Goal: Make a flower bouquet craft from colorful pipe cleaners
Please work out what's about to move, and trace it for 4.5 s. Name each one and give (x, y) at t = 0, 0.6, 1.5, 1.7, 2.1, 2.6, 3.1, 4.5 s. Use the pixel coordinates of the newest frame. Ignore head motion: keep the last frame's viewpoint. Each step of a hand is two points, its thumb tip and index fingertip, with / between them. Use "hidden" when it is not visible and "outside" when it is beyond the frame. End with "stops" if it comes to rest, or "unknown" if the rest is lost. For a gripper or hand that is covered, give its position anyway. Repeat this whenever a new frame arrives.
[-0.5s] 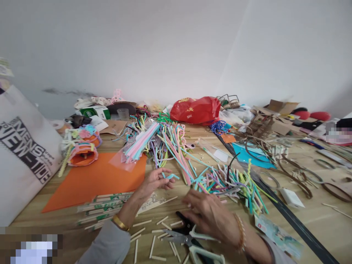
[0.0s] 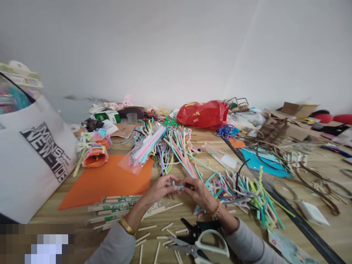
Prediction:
short bent light-blue pipe cleaner: (178, 186) (178, 186) (177, 182) (177, 183) (178, 183) (175, 183) (173, 186) (172, 180)
left hand: (180, 187)/(178, 184) (179, 185)/(175, 185) (175, 180)/(171, 181) (175, 181)/(171, 182) (176, 183)/(172, 182) (175, 181)/(173, 184) (174, 181)/(170, 187) (174, 180)/(170, 182)
right hand: (181, 189)/(180, 191) (180, 189)/(180, 189) (203, 199)/(195, 200) (209, 207)/(202, 211) (211, 204)/(206, 205) (198, 200)/(196, 201) (179, 188)/(183, 191) (180, 190)/(179, 188)

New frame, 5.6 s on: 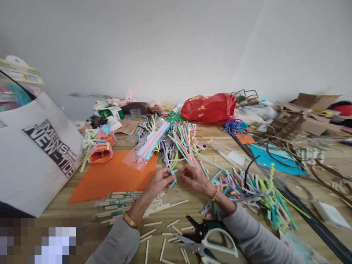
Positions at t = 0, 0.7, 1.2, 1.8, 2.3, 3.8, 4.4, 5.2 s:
short bent light-blue pipe cleaner: (174, 179) (175, 179) (180, 189) (183, 199) stops
left hand: (179, 177)/(174, 179) (179, 179)/(175, 182) (179, 196)/(182, 194) (177, 203)/(185, 204) (182, 185)/(179, 192) (171, 174)/(172, 177) (165, 167)/(163, 173) (171, 175)/(173, 178)
right hand: (183, 177)/(179, 177) (183, 207)/(181, 207) (185, 209)/(185, 212) (178, 223)/(176, 224) (186, 187)/(183, 190) (173, 181)/(170, 181) (177, 175)/(175, 173) (176, 171)/(171, 164)

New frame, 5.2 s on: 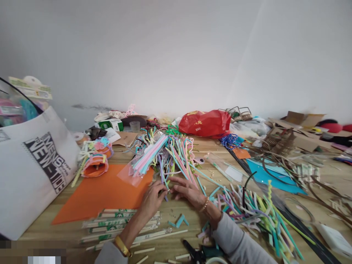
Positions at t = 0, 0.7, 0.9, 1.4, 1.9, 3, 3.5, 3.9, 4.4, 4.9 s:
long green pipe cleaner: hidden hidden hidden hidden (207, 143) (192, 168) (193, 204) (194, 248) (195, 246) (182, 251)
short thin wooden stick: (169, 191) (165, 185) (163, 183) (157, 178) (161, 181) (177, 193) (178, 192) stops
left hand: (167, 192)/(169, 195) (165, 188)/(165, 191) (164, 185)/(164, 187) (159, 180)/(160, 183) (164, 181)/(163, 184) (179, 196)/(177, 200) (178, 194)/(178, 199) (178, 195)/(180, 198) (178, 194)/(181, 191) (181, 195)/(180, 197)
right hand: (173, 188)/(168, 179) (193, 162)/(192, 164) (195, 154)/(195, 152) (188, 153)/(189, 151) (206, 150)/(204, 150) (198, 186)/(189, 188) (201, 180)/(186, 197) (179, 196)/(179, 197) (180, 194)/(180, 199) (178, 196)/(180, 204)

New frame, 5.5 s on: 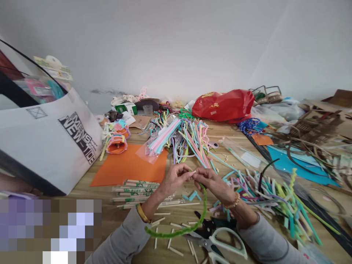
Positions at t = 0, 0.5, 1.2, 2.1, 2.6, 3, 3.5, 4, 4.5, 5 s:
long green pipe cleaner: (195, 226) (177, 195) (228, 183) (212, 203) (210, 204) (206, 201) (212, 207) (200, 209) (203, 213) (202, 214)
short thin wooden stick: (193, 173) (184, 164) (195, 175) (191, 166) (189, 165) (190, 165) (193, 173) (195, 178) hidden hidden
left hand: (196, 174)/(194, 176) (185, 164)/(183, 171) (194, 173)/(195, 174) (192, 167)/(193, 167) (189, 166)/(190, 168) (190, 166)/(189, 172) (197, 174)/(196, 181) (197, 181)/(195, 184) (201, 185)/(196, 190) (201, 186)/(197, 191)
right hand: (191, 175)/(192, 183) (169, 249)/(161, 214) (234, 186)/(220, 181) (197, 171)/(195, 178) (195, 172)/(192, 179) (195, 169)/(191, 182) (195, 170)/(194, 172) (194, 174)/(192, 175) (197, 172)/(199, 180) (196, 169)/(200, 179)

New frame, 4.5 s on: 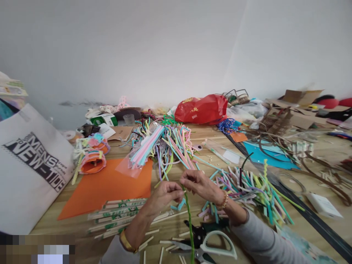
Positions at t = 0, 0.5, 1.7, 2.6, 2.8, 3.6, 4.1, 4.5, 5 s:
long green pipe cleaner: (190, 224) (190, 224) (196, 219) (220, 229) (230, 223) (238, 218) (247, 224) (243, 220) (233, 226)
left hand: (186, 194)/(182, 200) (187, 194)/(183, 200) (176, 179)/(174, 185) (182, 190)/(179, 193) (181, 188)/(178, 190) (178, 182)/(177, 185) (180, 188)/(182, 184) (181, 184)/(182, 182) (176, 181)/(178, 183)

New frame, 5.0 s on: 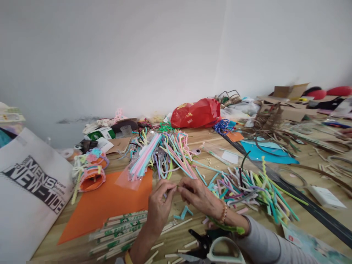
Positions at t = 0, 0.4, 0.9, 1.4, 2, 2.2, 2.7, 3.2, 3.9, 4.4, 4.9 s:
long green pipe cleaner: (235, 230) (199, 233) (211, 231) (207, 236) (202, 239) (199, 236) (213, 224) (212, 220) (213, 220) (209, 212) (182, 194)
short thin wooden stick: hidden (175, 183) (179, 184) (180, 185) (180, 185) (180, 186) (185, 191) (186, 188) (185, 188) (191, 199) hidden
left hand: (176, 189)/(178, 191) (170, 188)/(172, 188) (176, 187)/(175, 188) (176, 187)/(175, 190) (175, 187)/(176, 191) (177, 186)/(175, 190) (180, 192)/(178, 194) (181, 188)/(182, 194) (181, 187)/(182, 199) (186, 196)/(185, 209) (183, 188)/(182, 201)
right hand: (179, 189)/(182, 196) (175, 188)/(175, 196) (176, 187)/(179, 188) (177, 187)/(180, 191) (176, 191)/(178, 192) (175, 190)/(178, 190) (182, 192)/(184, 196) (184, 191)/(186, 197) (183, 193)/(185, 198) (188, 195)/(191, 198) (186, 190)/(186, 194)

